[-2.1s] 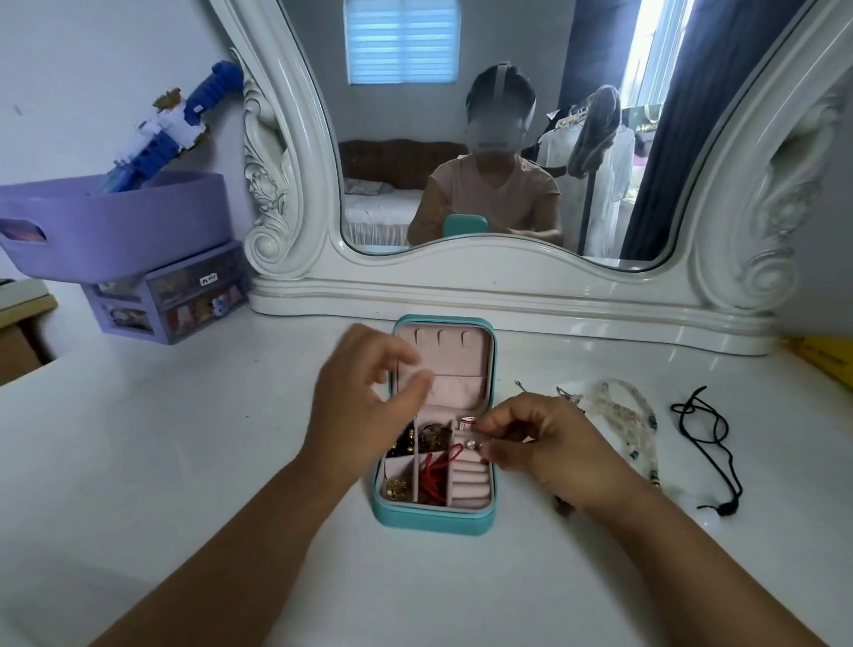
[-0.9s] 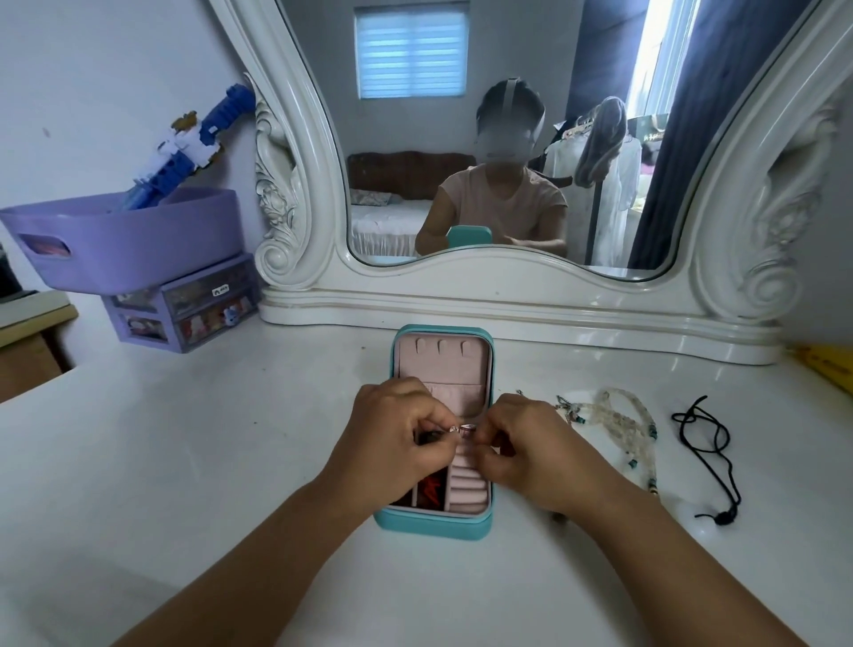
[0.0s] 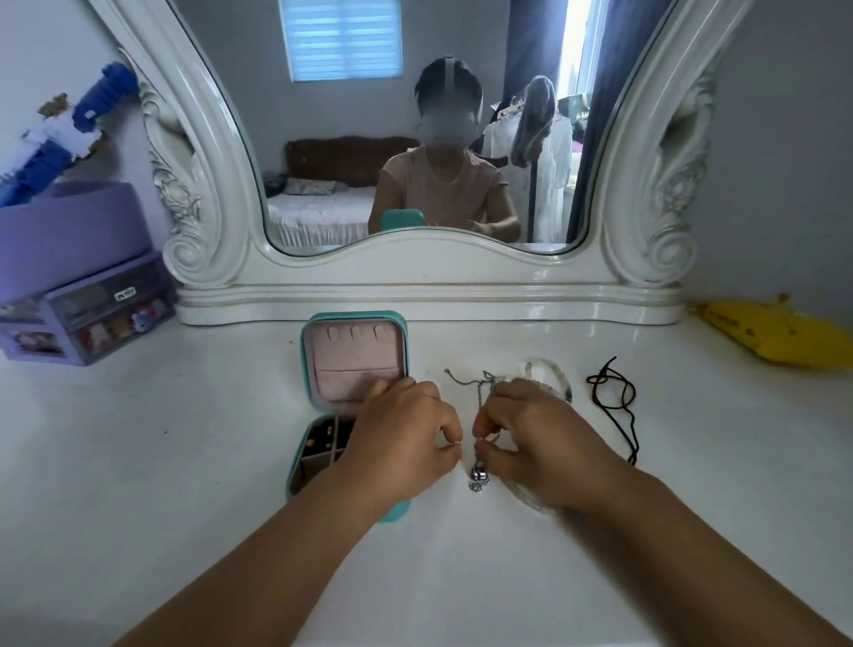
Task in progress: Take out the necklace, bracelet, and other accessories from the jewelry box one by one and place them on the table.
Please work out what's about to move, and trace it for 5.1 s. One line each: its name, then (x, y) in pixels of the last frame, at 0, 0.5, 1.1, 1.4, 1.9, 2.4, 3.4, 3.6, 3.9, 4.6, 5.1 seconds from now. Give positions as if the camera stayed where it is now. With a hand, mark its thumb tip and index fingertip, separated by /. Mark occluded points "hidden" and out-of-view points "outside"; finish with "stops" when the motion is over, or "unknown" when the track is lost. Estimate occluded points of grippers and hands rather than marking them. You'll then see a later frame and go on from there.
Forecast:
red cord necklace with gold pendant: (339, 473) (339, 473) (339, 473) (339, 473) (339, 473) (339, 473) (335, 416) (338, 398) (407, 332) (668, 442) (641, 459)
left hand: (472, 429)/(470, 424) (466, 429)/(464, 423) (360, 373)/(360, 375) (339, 395)/(341, 394) (333, 396)/(338, 396) (331, 399)/(339, 399) (333, 377)/(338, 389) (339, 344)/(342, 360) (408, 272)/(412, 279) (654, 375)/(664, 372) (615, 397)/(621, 389)
right hand: (475, 445)/(478, 437) (464, 451)/(459, 453) (471, 403)/(461, 394) (397, 438)/(388, 439) (408, 429)/(414, 439) (383, 424)/(401, 435) (417, 410)/(415, 416) (459, 401)/(459, 407) (556, 392)/(561, 402) (683, 457)/(694, 467) (685, 460)/(692, 468)

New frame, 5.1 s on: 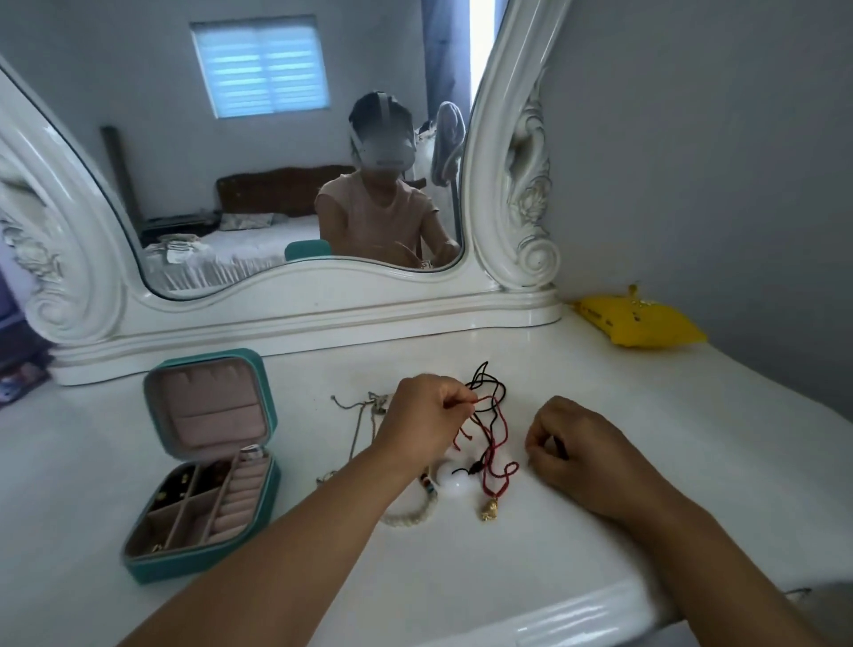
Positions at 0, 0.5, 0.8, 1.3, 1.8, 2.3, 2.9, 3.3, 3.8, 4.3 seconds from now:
black and gold bead bracelet: (173, 487) (173, 487) (173, 487) (173, 487) (178, 477) (154, 471) (116, 434) (140, 412) (262, 453) (289, 478)
brown cord necklace with gold pendant: (211, 476) (211, 476) (211, 476) (211, 476) (211, 476) (212, 471) (205, 467) (204, 385) (266, 402) (354, 508)
left hand: (471, 401)/(478, 393) (452, 378)/(460, 367) (389, 415)/(399, 407) (189, 447)/(187, 455) (207, 488)/(173, 510) (155, 433)/(163, 447) (115, 396)/(134, 412) (150, 372)/(159, 391) (276, 403)/(275, 418) (308, 435)/(318, 434)
right hand: (531, 451)/(533, 457) (563, 419)/(538, 413) (534, 424)/(523, 421) (286, 468)/(284, 465) (211, 470)/(184, 469) (219, 463)/(224, 461) (214, 433)/(207, 448) (241, 323)/(214, 335) (297, 318)/(282, 328) (345, 418)/(327, 427)

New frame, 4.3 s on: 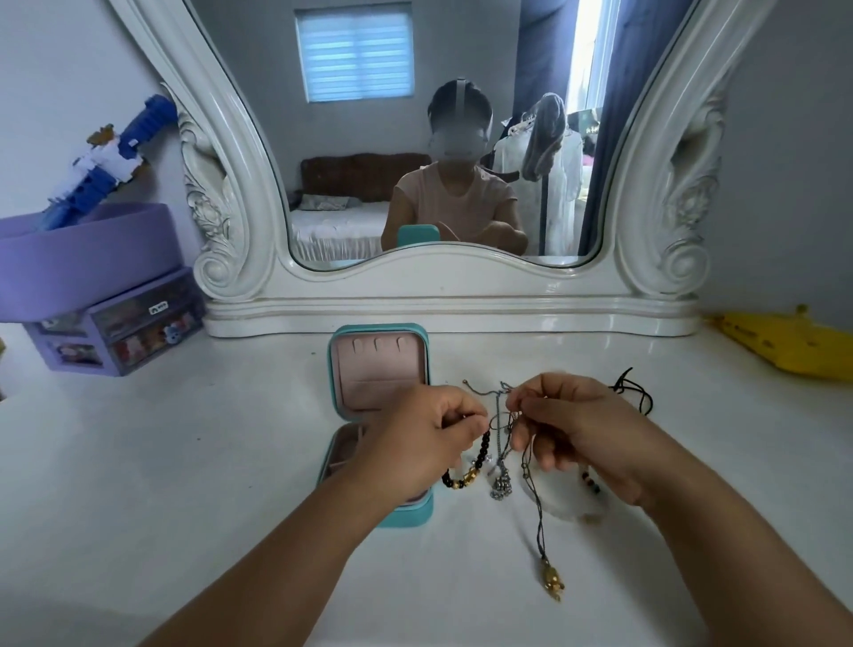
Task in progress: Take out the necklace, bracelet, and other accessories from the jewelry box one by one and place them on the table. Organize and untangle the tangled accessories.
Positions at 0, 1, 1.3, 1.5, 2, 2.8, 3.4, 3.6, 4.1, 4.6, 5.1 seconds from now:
teal jewelry box: (377, 424) (377, 424) (372, 424) (359, 420) (357, 419) (333, 413) (322, 413) stops
black and gold bead bracelet: (465, 455) (469, 482) (462, 484) (446, 481) (416, 472) stops
brown cord necklace with gold pendant: (534, 496) (522, 472) stops
silver chain with pendant: (501, 447) (501, 447) (501, 447) (501, 447) (501, 447) (501, 447) (501, 447) (501, 447) (501, 447) (501, 447) (513, 432)
left hand: (485, 416)/(494, 417) (461, 440)/(472, 445) (448, 453)/(463, 454) (445, 452)/(454, 444) (364, 370)/(351, 378) (305, 391)/(312, 389) (311, 363)/(291, 357) (396, 392)/(392, 384) (456, 496)/(470, 500) (517, 485)/(524, 466) (515, 459)/(540, 448)
right hand: (520, 405)/(505, 412) (517, 399)/(510, 394) (517, 402)/(509, 400) (515, 406)/(507, 407) (511, 412)/(505, 407) (499, 429)/(490, 422) (500, 424)/(491, 416) (514, 410)/(504, 405) (540, 396)/(533, 389) (545, 392)/(537, 387) (559, 392)/(552, 385)

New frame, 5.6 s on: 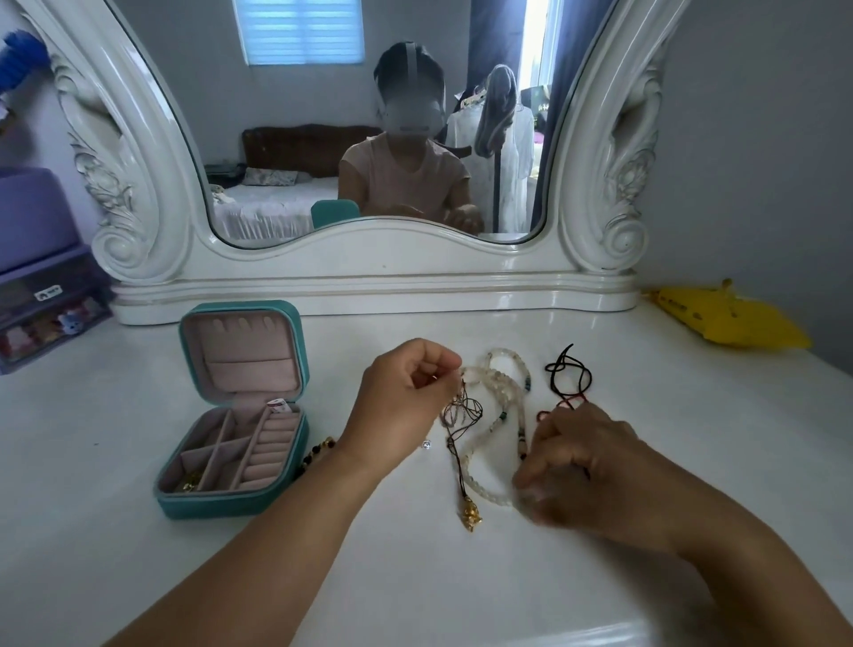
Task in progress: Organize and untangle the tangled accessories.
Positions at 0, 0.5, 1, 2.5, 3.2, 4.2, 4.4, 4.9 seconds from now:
red cord necklace with gold pendant: (553, 414) (553, 414) (553, 414) (553, 414) (548, 458) (489, 427) (475, 420) (439, 402)
brown cord necklace with gold pendant: (461, 443) (460, 470) (460, 464) (465, 467) (445, 455) (440, 423) (436, 422) (432, 429)
long white bead necklace: (497, 420) (489, 400) (511, 400) (497, 391) (439, 362) (390, 360) (373, 371) (403, 370)
silver chain with pendant: (452, 400) (448, 400) (452, 403) (461, 422) (423, 392) (351, 374) (354, 390) (348, 397)
black cord necklace with white pendant: (569, 379) (569, 379) (569, 379) (587, 396) (481, 368) (417, 354) (404, 376) (432, 399)
left hand: (460, 373)/(463, 362) (474, 420)/(479, 413) (473, 407)/(475, 410) (478, 404)/(490, 395) (438, 314)/(440, 286) (355, 332)/(348, 303) (365, 353)/(371, 323) (371, 383)/(383, 362)
right hand: (516, 512)/(511, 498) (514, 401)/(509, 398) (543, 377)/(526, 361) (551, 382)/(551, 393) (421, 348)/(431, 311) (429, 347)/(420, 348) (404, 371)/(377, 368) (434, 371)/(416, 351)

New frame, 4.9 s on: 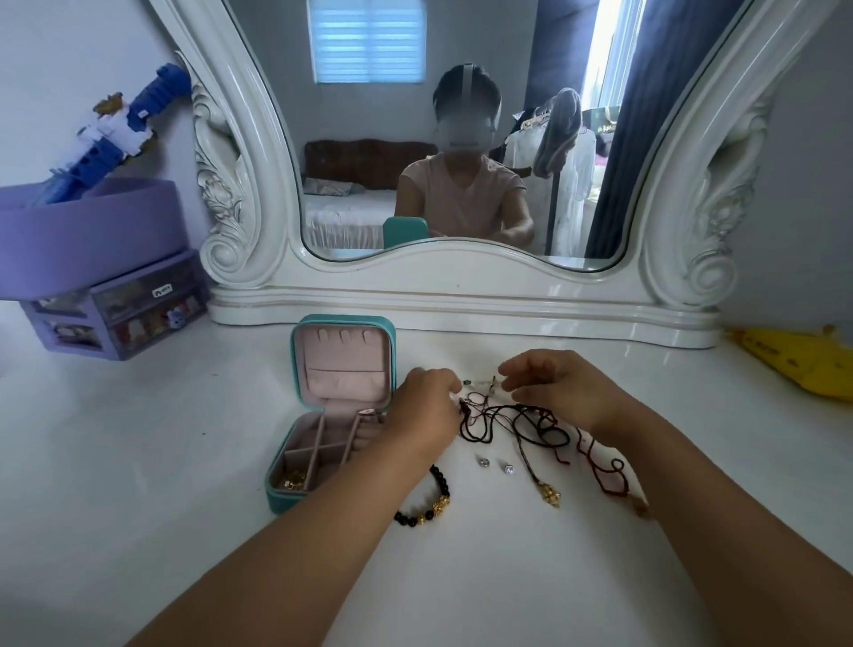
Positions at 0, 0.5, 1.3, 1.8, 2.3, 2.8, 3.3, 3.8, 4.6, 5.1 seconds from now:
long white bead necklace: (477, 391) (459, 389) (411, 336) (442, 301) (406, 310) (402, 305) (424, 278) (408, 268) (458, 376) (464, 345)
silver chain with pendant: (452, 418) (451, 425) (451, 425) (451, 425) (451, 425) (451, 425) (451, 425) (451, 425) (482, 444) (487, 434)
black cord necklace with white pendant: (512, 424) (494, 393) (460, 384) (507, 413) stops
left hand: (449, 401)/(460, 381) (461, 367)/(457, 371) (424, 251)/(432, 279) (429, 174)/(444, 205) (336, 207)/(351, 215) (364, 214)/(393, 225) (376, 211)/(386, 249) (300, 198)/(310, 193) (456, 310)/(478, 319) (432, 314)/(428, 356)
right hand: (516, 397)/(498, 375) (475, 389)/(466, 352) (461, 359)/(451, 368) (431, 350)/(417, 337) (440, 303)/(424, 319) (425, 221)/(404, 259) (470, 224)/(467, 258) (537, 288)/(541, 322) (535, 320)/(497, 310) (534, 315)/(527, 288)

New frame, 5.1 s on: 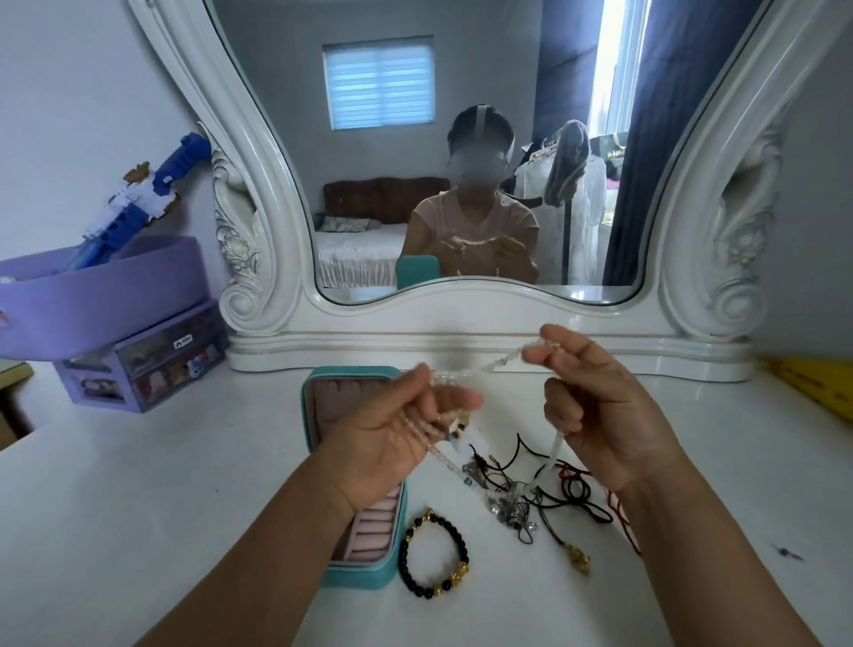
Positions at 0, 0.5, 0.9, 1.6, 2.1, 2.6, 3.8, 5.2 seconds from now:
long white bead necklace: (475, 400) (465, 435) (448, 396) (446, 407) (443, 412) (440, 368) (439, 416) (456, 403)
silver chain with pendant: (503, 499) (494, 496) (476, 490) (471, 483) (461, 486) (461, 465) (489, 422) (489, 457)
left hand: (437, 375)/(436, 417) (489, 424)/(483, 450) (457, 390)/(470, 357) (470, 414)/(480, 378) (461, 365)/(474, 393) (449, 319)/(458, 351) (441, 379)/(444, 408) (478, 435)/(476, 442)
right hand: (547, 364)/(538, 335) (476, 405)/(475, 411) (490, 395)/(473, 407) (480, 420)/(471, 423) (469, 420)/(436, 447) (464, 427)/(459, 436) (479, 388)/(470, 393) (482, 394)/(475, 380)

